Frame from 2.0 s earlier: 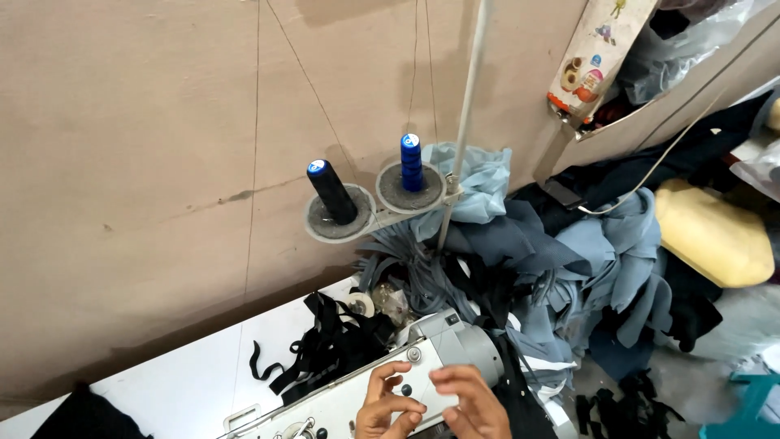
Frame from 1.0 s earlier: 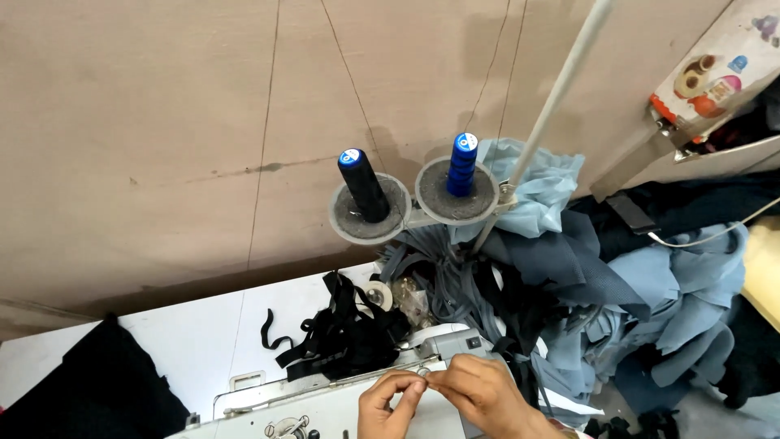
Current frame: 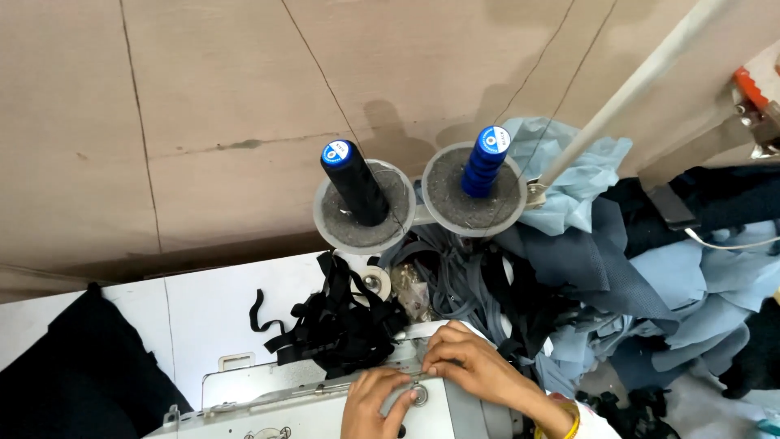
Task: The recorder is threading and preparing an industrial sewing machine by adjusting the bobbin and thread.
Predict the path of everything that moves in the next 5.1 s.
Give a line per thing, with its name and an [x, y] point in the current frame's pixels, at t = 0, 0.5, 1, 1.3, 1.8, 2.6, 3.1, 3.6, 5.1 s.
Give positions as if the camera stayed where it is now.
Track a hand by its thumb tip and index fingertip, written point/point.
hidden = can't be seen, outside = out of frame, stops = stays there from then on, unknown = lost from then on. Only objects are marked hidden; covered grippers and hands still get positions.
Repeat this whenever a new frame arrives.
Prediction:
thin dark thread strand: [422, 374] [414, 373] [414, 375] [413, 377] [411, 382] [421, 385] [393, 399] [377, 399] outside
left hand: [409, 391]/[406, 381] [413, 406]/[405, 389] [414, 405]/[405, 394] [413, 406]/[404, 390] [411, 392]/[406, 382] [440, 416]/[437, 414] unknown
right hand: [431, 370]/[428, 364] [419, 366]/[419, 365] [418, 370]/[418, 368] [417, 372]/[418, 371] [417, 377]/[417, 376] [425, 373]/[424, 372] [436, 358]/[430, 350] [433, 367]/[426, 356] outside/[273, 422]

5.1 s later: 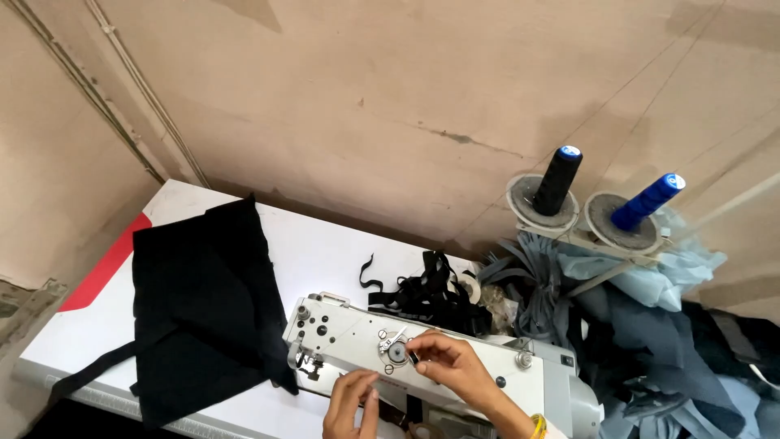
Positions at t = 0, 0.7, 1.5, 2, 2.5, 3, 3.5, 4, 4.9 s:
small metal bobbin wound with black thread: [413, 357] [413, 370] [409, 361] [415, 364] [419, 367] [409, 365] [417, 378] [419, 379] [418, 394]
thin dark thread strand: [375, 380] [431, 363] [434, 363] [428, 365] [436, 363] [436, 361] [431, 379] [450, 371] [437, 393]
left hand: [375, 393]/[376, 376] [410, 375]/[412, 361] [405, 366]/[406, 357] [402, 364]/[404, 357] [410, 372]/[409, 364] [405, 373]/[399, 355] [414, 387]/[413, 360] [415, 389]/[413, 362] [425, 401]/[417, 356]
right hand: [418, 367]/[407, 349] [434, 369]/[431, 368] [436, 367]/[441, 363] [431, 371]/[431, 361] [439, 369]/[439, 372] [444, 366]/[441, 363] [433, 386]/[436, 378] [456, 367]/[462, 370] [441, 408]/[439, 396]

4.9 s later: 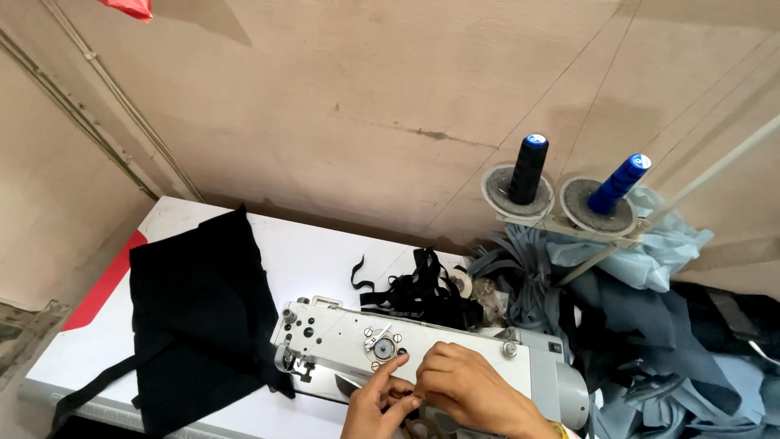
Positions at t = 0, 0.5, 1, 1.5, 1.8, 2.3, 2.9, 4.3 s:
thin dark thread strand: [418, 390] [430, 370] [417, 383] [421, 377] [421, 388] [413, 390] [429, 379] [431, 368]
left hand: [415, 400]/[406, 357] [413, 398]/[404, 360] [406, 387]/[402, 364] [415, 396]/[413, 371] [412, 397]/[407, 367] [414, 407]/[400, 350] [417, 396]/[415, 384] [416, 396]/[414, 390]
right hand: [423, 406]/[421, 393] [433, 371]/[440, 367] [422, 400]/[424, 386] [426, 394]/[430, 380] [427, 393]/[423, 379] [416, 401]/[419, 392] [426, 387]/[434, 385] [436, 359]/[429, 372]

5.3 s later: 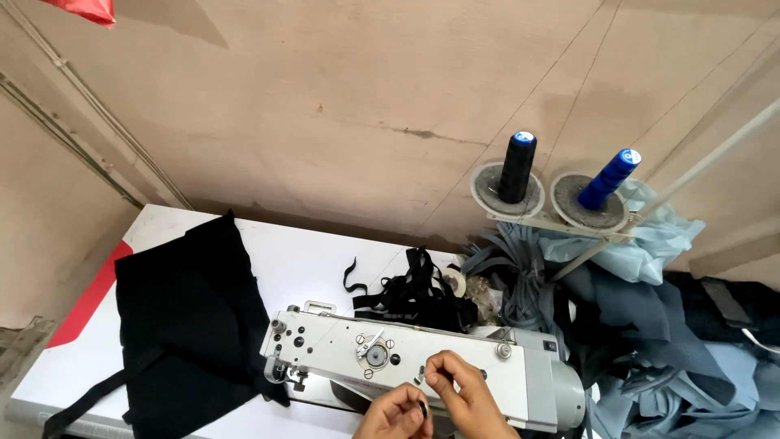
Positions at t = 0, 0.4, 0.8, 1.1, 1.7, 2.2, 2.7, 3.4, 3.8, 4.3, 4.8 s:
small metal bobbin wound with black thread: [422, 409] [414, 398] [407, 388] [412, 389] [420, 419] [420, 414] [421, 410] [407, 392] [409, 395] [409, 395] [400, 370]
thin dark thread strand: [429, 372] [431, 370] [444, 366] [446, 363] [449, 365] [468, 372] [433, 407] [440, 405] [422, 384] [423, 375] [435, 369]
left hand: [430, 422]/[429, 419] [395, 371]/[411, 373] [393, 373]/[407, 378] [406, 387]/[410, 382] [413, 415]/[416, 408] [427, 431]/[427, 428] [420, 412]/[418, 401] [405, 403]/[401, 387] [412, 397]/[404, 391] [415, 402]/[407, 391] [390, 370]/[396, 355]
right hand: [426, 379]/[432, 382] [439, 371]/[437, 377] [453, 362]/[447, 368] [458, 357]/[454, 363] [458, 359]/[455, 365] [478, 389]/[475, 393] [440, 415]/[437, 392] [479, 381]/[492, 410] [433, 384]/[426, 380] [422, 378]/[431, 384] [437, 370]/[444, 380]

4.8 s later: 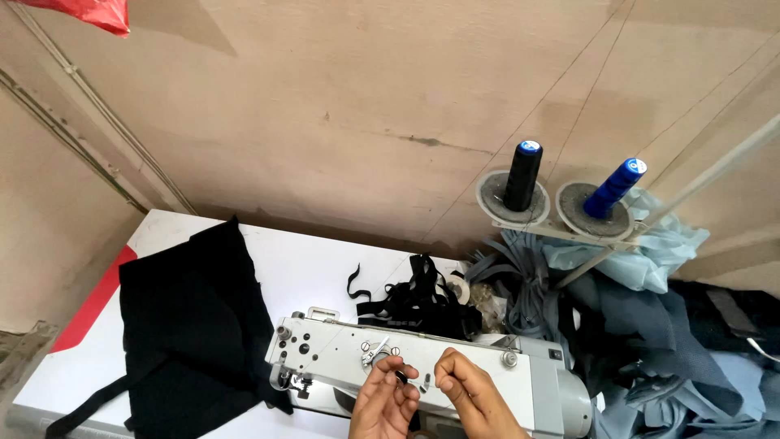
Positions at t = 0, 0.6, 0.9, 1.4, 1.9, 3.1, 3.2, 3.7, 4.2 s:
small metal bobbin wound with black thread: [401, 377] [401, 382] [400, 382] [404, 378] [409, 374] [413, 378] [422, 396] [408, 395] [431, 433]
thin dark thread strand: [438, 376] [435, 345] [432, 349] [427, 355] [421, 361] [451, 359] [457, 357] [435, 384] [447, 364]
left hand: [391, 377]/[397, 361] [377, 364]/[406, 362] [375, 366]/[409, 359] [378, 370]/[409, 352] [367, 363]/[402, 361] [405, 383]/[413, 375] [415, 396]/[420, 388] [401, 395]/[413, 382] [423, 436]/[423, 423]
right hand: [439, 377]/[446, 387] [435, 348]/[436, 343] [411, 386]/[415, 360] [399, 390]/[402, 379] [425, 360]/[423, 366] [452, 359]/[455, 363] [461, 352]/[459, 357] [440, 381]/[443, 385] [447, 366]/[451, 368]

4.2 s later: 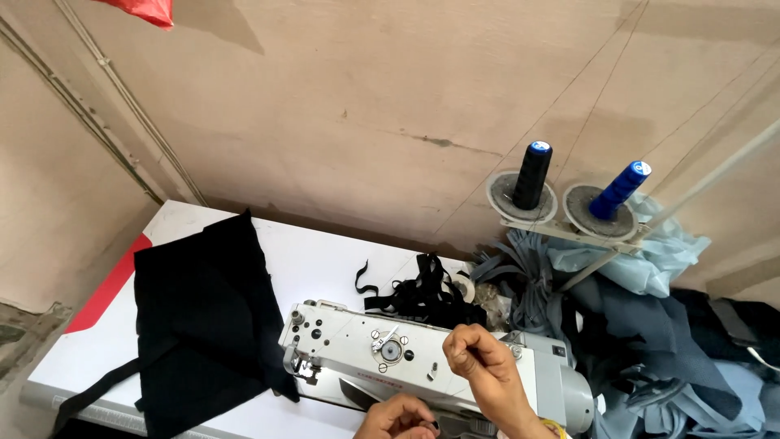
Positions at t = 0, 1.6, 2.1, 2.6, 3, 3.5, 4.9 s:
small metal bobbin wound with black thread: [434, 426] hidden hidden outside outside hidden outside
thin dark thread strand: [455, 354] hidden hidden outside outside outside outside

